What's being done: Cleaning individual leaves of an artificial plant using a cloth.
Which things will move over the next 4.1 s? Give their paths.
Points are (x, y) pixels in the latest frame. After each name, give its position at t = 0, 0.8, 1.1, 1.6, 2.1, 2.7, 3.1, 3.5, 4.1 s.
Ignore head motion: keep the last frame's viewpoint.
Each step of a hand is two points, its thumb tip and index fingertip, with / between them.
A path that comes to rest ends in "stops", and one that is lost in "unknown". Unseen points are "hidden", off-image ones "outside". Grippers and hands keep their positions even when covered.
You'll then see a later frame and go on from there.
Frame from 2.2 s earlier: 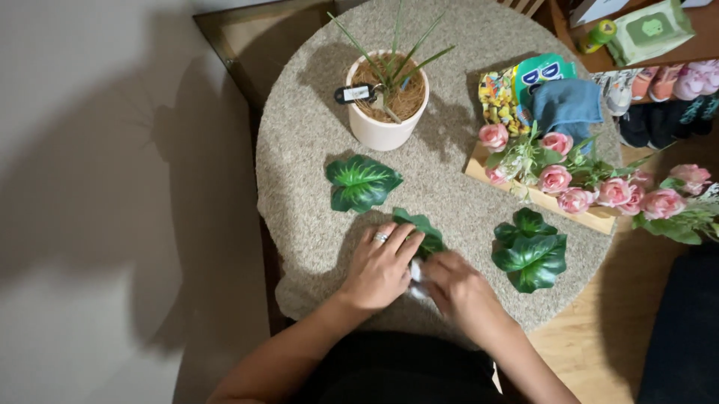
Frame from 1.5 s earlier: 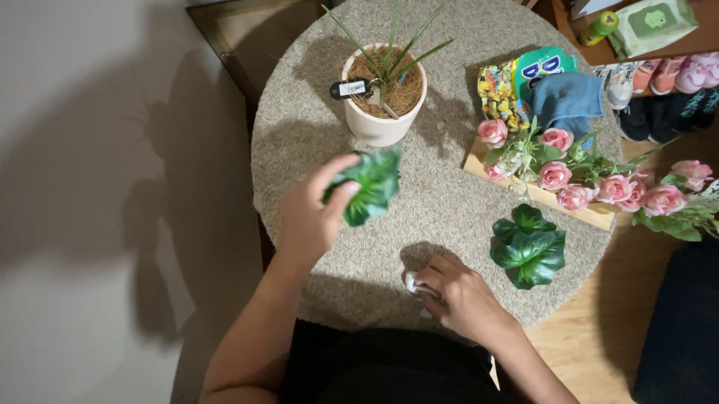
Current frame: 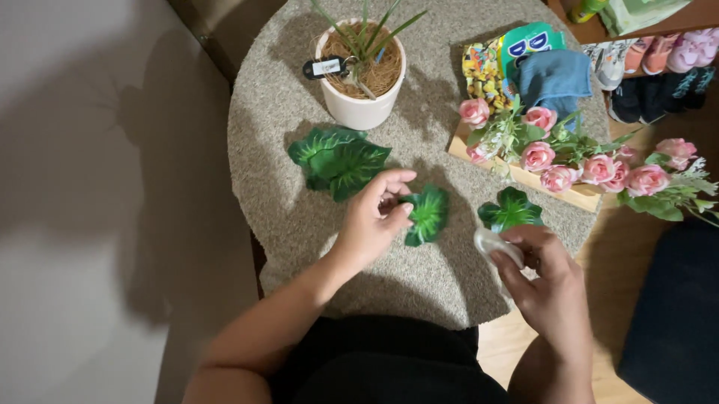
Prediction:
small white cloth: (495, 246) (419, 237) (460, 232) (462, 179) (435, 181) (440, 170) (466, 190) (469, 232) (433, 204)
green artificial leaf: (424, 214) (427, 204) (428, 205) (425, 203) (421, 204) (428, 206) (429, 197) (441, 194) (424, 197)
left hand: (407, 209)/(410, 177) (406, 232)/(409, 204) (412, 231)/(411, 202) (432, 247)/(417, 210) (421, 238)/(417, 216) (430, 238)/(418, 217) (414, 238)/(430, 216) (415, 207)/(431, 183) (402, 229)/(406, 221)
right hand: (497, 258)/(509, 241) (417, 249)/(414, 245) (459, 241)/(449, 231) (464, 211)/(450, 192) (443, 204)/(427, 190) (453, 195)/(431, 179) (470, 228)/(456, 200) (473, 247)/(463, 237) (430, 224)/(435, 210)

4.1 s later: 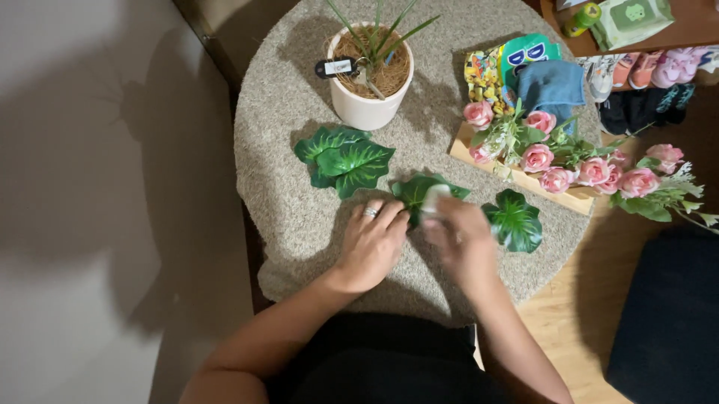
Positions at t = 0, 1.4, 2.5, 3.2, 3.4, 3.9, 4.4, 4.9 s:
small white cloth: (434, 202) (408, 216) (415, 194) (397, 182) (423, 182) (409, 203) (451, 207) (415, 194)
green artificial leaf: (425, 195) (431, 195) (420, 198) (421, 218) (423, 211) (429, 207) (423, 219) (417, 224)
left hand: (402, 226)/(406, 218) (392, 218)/(415, 198) (406, 228)/(413, 218) (401, 232)/(416, 221) (400, 235)/(419, 214) (402, 230)/(404, 223) stops
right hand: (430, 221)/(436, 208) (411, 242)/(394, 238) (421, 201)/(407, 199) (405, 191)/(397, 185) (432, 191)/(423, 183) (417, 219)/(405, 210) (458, 217)/(448, 212) (423, 216)/(413, 206)

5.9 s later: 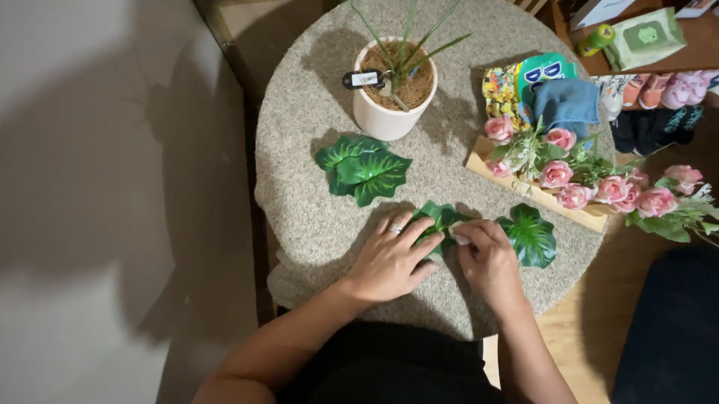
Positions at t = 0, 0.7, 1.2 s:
green artificial leaf: (438, 226) (446, 215) (399, 185)
left hand: (433, 262)/(438, 237) (409, 224)/(424, 226) (377, 175)/(378, 152)
right hand: (460, 243)/(451, 234) (473, 233)/(464, 233) (469, 260)/(457, 247)

